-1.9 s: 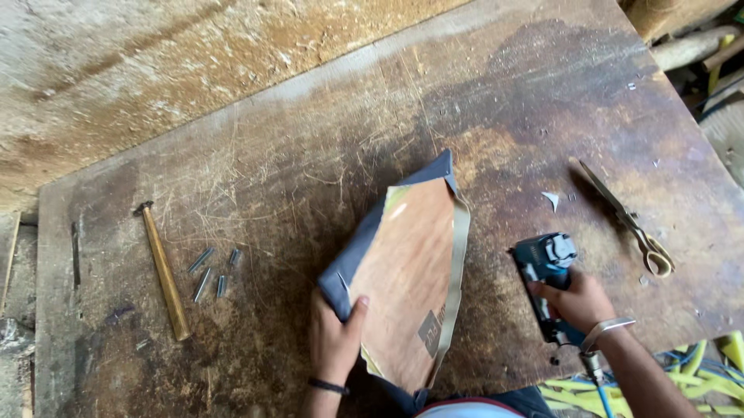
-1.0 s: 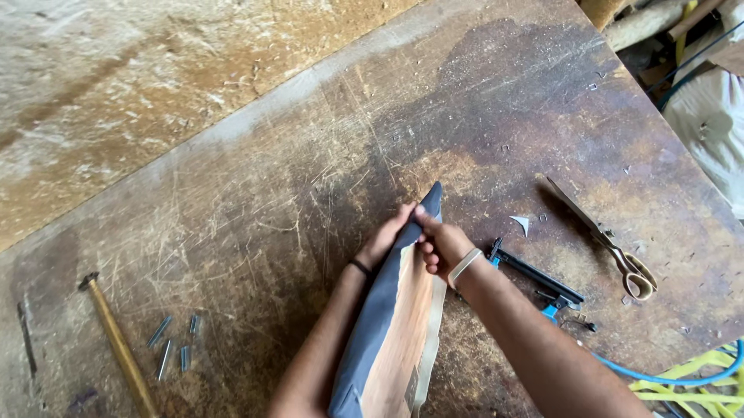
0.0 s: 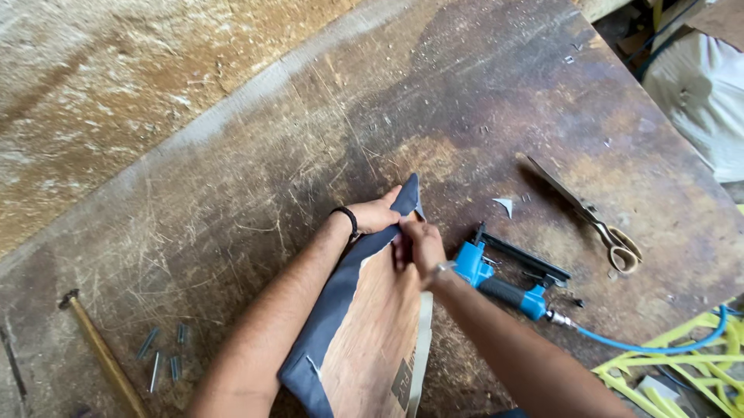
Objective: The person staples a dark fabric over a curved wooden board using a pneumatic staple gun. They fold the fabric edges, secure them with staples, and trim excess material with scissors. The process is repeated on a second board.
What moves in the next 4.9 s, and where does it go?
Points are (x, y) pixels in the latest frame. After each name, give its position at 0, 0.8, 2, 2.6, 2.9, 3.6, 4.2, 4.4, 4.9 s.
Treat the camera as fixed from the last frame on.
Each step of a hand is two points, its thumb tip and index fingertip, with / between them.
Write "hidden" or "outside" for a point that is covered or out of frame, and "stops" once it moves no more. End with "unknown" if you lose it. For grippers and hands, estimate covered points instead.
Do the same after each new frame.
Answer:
wooden board covered with dark fabric: (370, 325) (376, 313) (379, 295) (365, 298) (372, 304) (390, 324) (395, 332) (394, 330) (393, 323)
blue pneumatic staple gun: (506, 276) (464, 202) (509, 235) (509, 235) (509, 235) (507, 241) (457, 274) (452, 282) (444, 337)
left hand: (401, 218)/(404, 185) (398, 228)/(401, 193) (374, 193)/(378, 177) (338, 248)/(349, 220) (363, 243)/(361, 216) (389, 272)/(380, 220) (394, 283)/(382, 224) (400, 295)/(380, 222) (368, 298)/(371, 260)
right hand: (407, 226)/(404, 239) (454, 210)/(461, 213) (437, 243)/(433, 241) (359, 260)/(366, 285) (359, 266)/(369, 290) (486, 254)/(500, 224) (449, 275)/(462, 275) (445, 287)/(456, 284) (441, 349)/(446, 328)

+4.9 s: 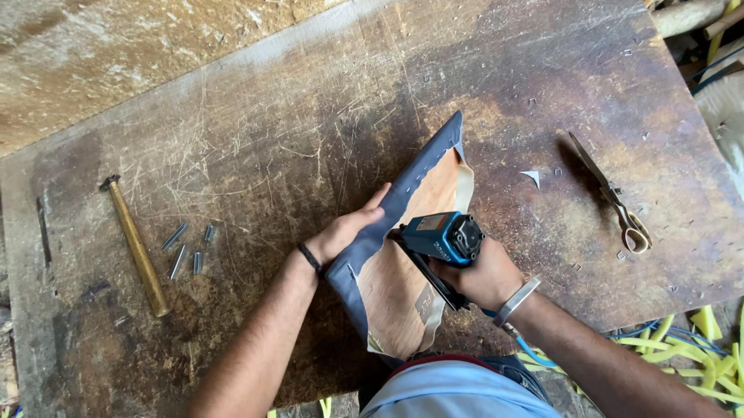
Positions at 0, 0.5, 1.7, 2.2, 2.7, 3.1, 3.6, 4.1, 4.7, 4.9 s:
wooden board covered with dark fabric: (398, 246) (406, 246) (405, 230) (405, 235) (404, 246) (398, 248) (377, 225) stops
blue pneumatic staple gun: (444, 253) (481, 213) (515, 214) (509, 213) (458, 220) (456, 235) (430, 233) (408, 247) (354, 255) (338, 262)
strip of metal staples: (178, 261) (178, 261) (178, 261) (178, 261) (178, 261) (178, 261) (178, 261) (178, 261) (210, 237) (200, 232)
left hand: (383, 214)/(390, 190) (387, 239)/(390, 189) (384, 202)/(388, 177) (387, 219)/(391, 172) (390, 230)/(391, 175) (378, 226)/(376, 177) (417, 264)/(385, 215) (227, 251)/(221, 246) (215, 249)/(211, 246) (214, 240)/(214, 239)
right hand: (436, 271)/(444, 259) (472, 228)/(489, 222) (383, 209)/(389, 232) (498, 240)/(518, 202) (457, 238)/(463, 237) (452, 247)/(456, 241) (437, 248)/(417, 226) (437, 245)/(419, 229) (382, 262)/(374, 244) (364, 270)/(356, 250)

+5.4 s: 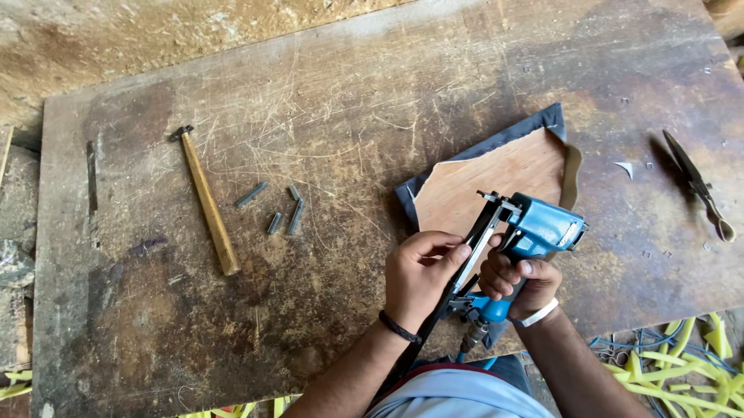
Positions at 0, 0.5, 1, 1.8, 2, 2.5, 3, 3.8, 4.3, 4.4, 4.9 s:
wooden board covered with dark fabric: (491, 203) (491, 203) (491, 203) (528, 231) (537, 217) (529, 223) (528, 230) (522, 224) (546, 215) stops
blue pneumatic staple gun: (517, 246) (592, 251) (584, 250) (628, 236) (628, 236) (628, 236) (625, 221) (605, 213) (618, 218) (607, 218) (589, 228)
left hand: (464, 248)/(457, 242) (463, 265)/(485, 259) (507, 228)/(511, 251) (494, 190)/(492, 194) (502, 165)/(521, 171) (528, 191)/(516, 162) (520, 209)/(521, 163) (521, 223)/(520, 165) (509, 238)/(505, 184) (510, 234)/(510, 179) (514, 232)/(510, 176)
right hand: (527, 266)/(495, 243) (588, 265)/(557, 239) (567, 260)/(545, 242) (552, 180)/(533, 206) (537, 170)/(535, 199) (534, 193)/(530, 216) (606, 250)/(622, 226) (589, 246)/(593, 248) (604, 253)/(592, 240) (600, 255)/(591, 246) (592, 267)/(603, 272)

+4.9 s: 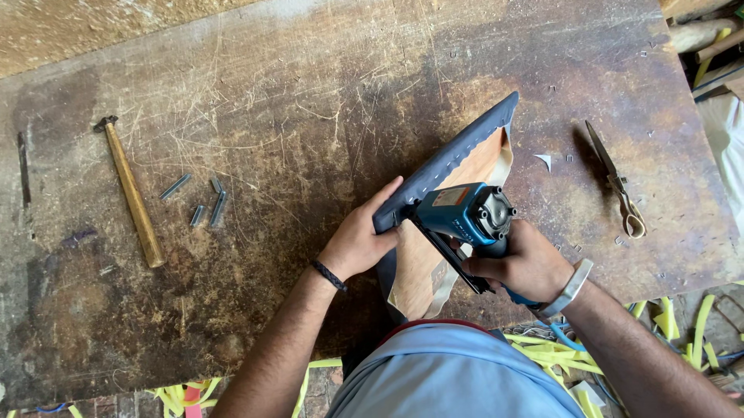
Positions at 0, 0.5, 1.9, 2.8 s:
wooden board covered with dark fabric: (442, 215) (448, 200) (428, 229) (364, 276)
blue pneumatic staple gun: (467, 230) (551, 217) (552, 243) (552, 243)
left hand: (402, 234)/(399, 176) (413, 220)/(402, 199) (349, 237)/(395, 212) (373, 170)/(417, 176)
right hand: (470, 269)/(483, 273) (538, 236)/(559, 216) (466, 146)/(473, 133) (395, 217)/(446, 187)

